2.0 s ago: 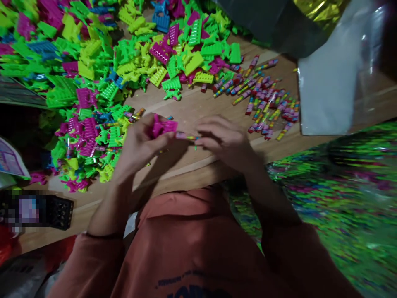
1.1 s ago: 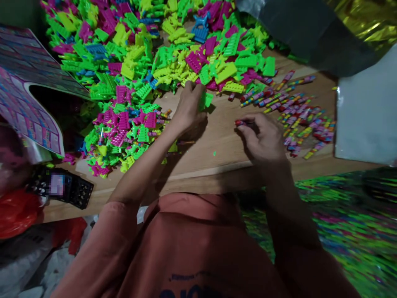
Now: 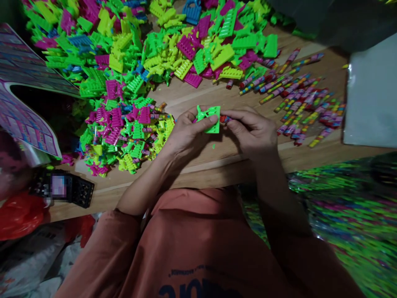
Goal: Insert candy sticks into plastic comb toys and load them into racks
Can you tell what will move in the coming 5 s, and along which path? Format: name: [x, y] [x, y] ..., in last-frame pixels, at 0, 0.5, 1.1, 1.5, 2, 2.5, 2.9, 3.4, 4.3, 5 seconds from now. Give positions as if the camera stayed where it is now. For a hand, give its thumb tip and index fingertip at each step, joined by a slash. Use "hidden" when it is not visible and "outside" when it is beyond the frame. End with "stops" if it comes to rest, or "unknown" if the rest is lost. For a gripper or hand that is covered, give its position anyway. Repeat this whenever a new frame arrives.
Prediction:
green plastic comb toy: [210, 118] [209, 124] [213, 126] [215, 132] [211, 130] [201, 123] [230, 132] [225, 132] [217, 134] [213, 137]
candy stick: [224, 120] [222, 126] [223, 129] [226, 137] [223, 134] hidden hidden hidden hidden hidden
candy stick: hidden hidden hidden hidden hidden [275, 129] [246, 138] [237, 135] [228, 140] [222, 143]
candy stick: hidden hidden hidden hidden hidden [283, 130] [258, 139] [250, 136] [238, 139] [232, 143]
left hand: [230, 115]/[214, 113] [231, 121]/[214, 123] [234, 123]/[212, 122] [233, 132]/[216, 129] [230, 124]/[212, 125] [218, 113]/[198, 117] [253, 135]/[231, 129] [248, 134]/[227, 129] [239, 137]/[218, 138] [232, 140]/[215, 141]
right hand: [225, 121]/[216, 115] [223, 126]/[217, 126] [222, 129]/[216, 126] [223, 137]/[219, 136] [224, 134]/[217, 133] [273, 130]/[268, 128] [239, 141]/[237, 136] [233, 139]/[226, 134] [223, 139]/[220, 145] [220, 142]/[214, 147]

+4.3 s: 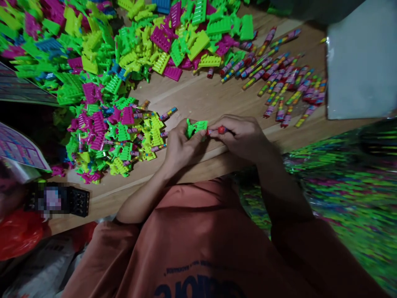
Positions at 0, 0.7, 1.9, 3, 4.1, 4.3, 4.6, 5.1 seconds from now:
candy stick: [221, 130] [217, 134] [219, 148] stops
candy stick: hidden hidden [245, 109] [223, 111] [205, 120] [205, 123] [204, 124] [204, 127]
left hand: [220, 128]/[202, 131] [213, 131]/[200, 135] [146, 81]/[129, 60] [199, 74]/[189, 61] [202, 114]/[190, 116] [204, 117]/[193, 118] [214, 117]/[194, 120] [209, 120]/[194, 122]
right hand: [207, 132]/[206, 138] [205, 135]/[201, 141] [245, 109]/[237, 109] [222, 112]/[217, 112] [204, 120]/[196, 118] [205, 123]/[197, 120] [205, 124]/[196, 127] [204, 126]/[195, 127]

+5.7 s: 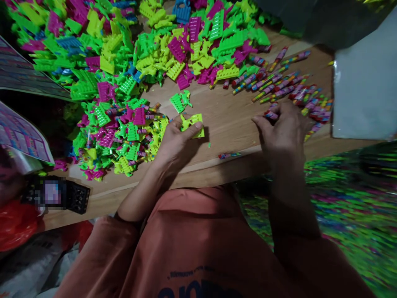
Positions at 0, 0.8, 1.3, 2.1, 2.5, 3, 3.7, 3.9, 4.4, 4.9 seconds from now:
yellow plastic comb toy: [193, 125] [207, 128] [207, 132] [127, 129] stops
green plastic comb toy: [181, 101] [181, 101] [181, 101] [181, 101] [185, 99] [194, 103] [204, 121] [196, 117] [198, 122] [200, 126]
candy stick: [270, 115] [224, 132] [222, 137] hidden hidden hidden hidden hidden hidden hidden
candy stick: hidden [236, 131] [233, 135] [288, 132] [252, 124] [219, 115] [220, 118] [219, 122] [214, 127] [214, 130]
candy stick: hidden hidden hidden hidden hidden [229, 114] [230, 117] [229, 120] [227, 122] [225, 125]
left hand: [210, 122]/[196, 121] [226, 131]/[210, 125] [227, 133]/[212, 131] [124, 120]/[96, 78] [191, 114]/[177, 95] [204, 111]/[194, 95] [218, 121]/[212, 116] [217, 118]/[199, 121] [218, 122]/[202, 119] [219, 124]/[202, 121]
right hand: [251, 117]/[263, 114] [220, 136]/[217, 130] [221, 136]/[214, 139] [293, 133]/[280, 126] [247, 129]/[245, 129] [217, 120]/[213, 110] [216, 121]/[211, 114] [213, 124]/[210, 118] [210, 127]/[211, 124] [211, 130]/[209, 127]

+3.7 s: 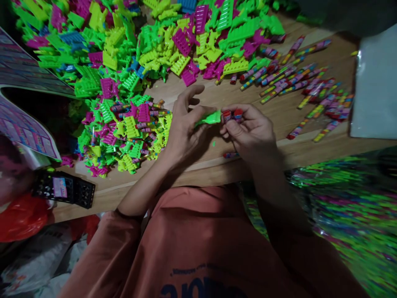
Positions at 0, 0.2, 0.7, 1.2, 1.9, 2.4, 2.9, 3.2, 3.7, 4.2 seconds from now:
green plastic comb toy: [210, 118] [201, 114] [203, 120] [204, 124] [159, 109] hidden hidden hidden hidden hidden
yellow plastic comb toy: hidden hidden hidden hidden hidden hidden [211, 85] [217, 84] [223, 103] [218, 120]
candy stick: [226, 115] [225, 119] [219, 124] [219, 127] [176, 120] hidden hidden hidden hidden hidden
candy stick: [238, 113] [236, 117] [233, 119] [231, 123] [284, 125] [257, 125] [250, 126] [250, 124] [245, 111] [233, 122]
left hand: [225, 118]/[218, 113] [224, 116]/[204, 118] [224, 120]/[207, 116] [225, 122]/[207, 118] [177, 119]/[162, 101] [202, 72]/[205, 51] [198, 88]/[198, 78] [218, 100]/[215, 78] [237, 103]/[226, 105] [240, 118]/[216, 118]
right hand: [222, 119]/[217, 110] [218, 122]/[216, 115] [216, 124]/[217, 121] [216, 128]/[214, 125] [270, 127]/[260, 125] [256, 126]/[248, 125] [250, 126]/[241, 123] [249, 124]/[241, 122] [237, 116]/[235, 109] [227, 126]/[225, 119]

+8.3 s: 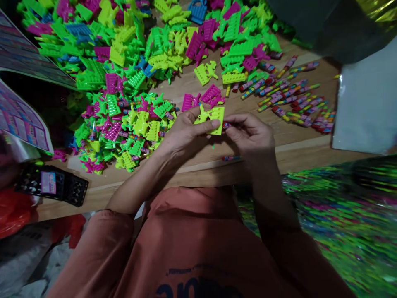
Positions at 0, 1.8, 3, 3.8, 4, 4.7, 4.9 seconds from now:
pink plastic comb toy: [190, 103] [190, 103] [204, 102] [214, 116] [207, 114] [213, 121] [209, 121]
candy stick: hidden hidden [248, 118] [231, 118] [224, 123] [227, 126] [222, 128]
right hand: [221, 127]/[219, 121] [348, 109]/[365, 103] [250, 112]/[250, 107] [226, 121]/[220, 116] [222, 125]/[217, 120] [223, 128]/[220, 125] [220, 130]/[214, 131]

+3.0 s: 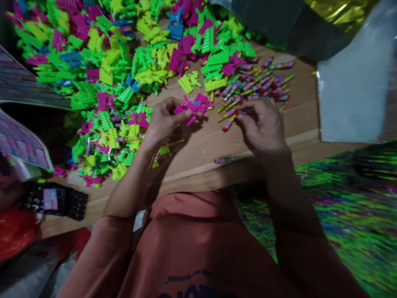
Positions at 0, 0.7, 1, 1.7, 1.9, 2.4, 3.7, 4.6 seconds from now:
pink plastic comb toy: [187, 112] [196, 124] [189, 123] [194, 130] [191, 130] [138, 124] hidden hidden
pink plastic comb toy: [202, 103] [202, 103] [202, 103] [202, 103] [202, 103] [202, 103] [196, 128] [193, 137]
candy stick: [230, 123] [209, 126] [204, 131] [208, 133] [204, 135] [176, 125] hidden hidden
candy stick: hidden hidden hidden hidden hidden [227, 128] [211, 126] [207, 140]
left hand: [198, 112]/[185, 109] [211, 125]/[195, 120] [210, 123]/[196, 114] [212, 130]/[198, 126] [215, 130]/[196, 133] [148, 120]/[123, 92] [215, 128]/[197, 120] [212, 136]/[196, 134]
right hand: [233, 115]/[233, 111] [208, 127]/[202, 124] [205, 131]/[200, 128] [207, 134]/[203, 131] [205, 136]/[199, 138] [231, 125]/[219, 126] [211, 127]/[203, 122] [206, 140]/[194, 141]

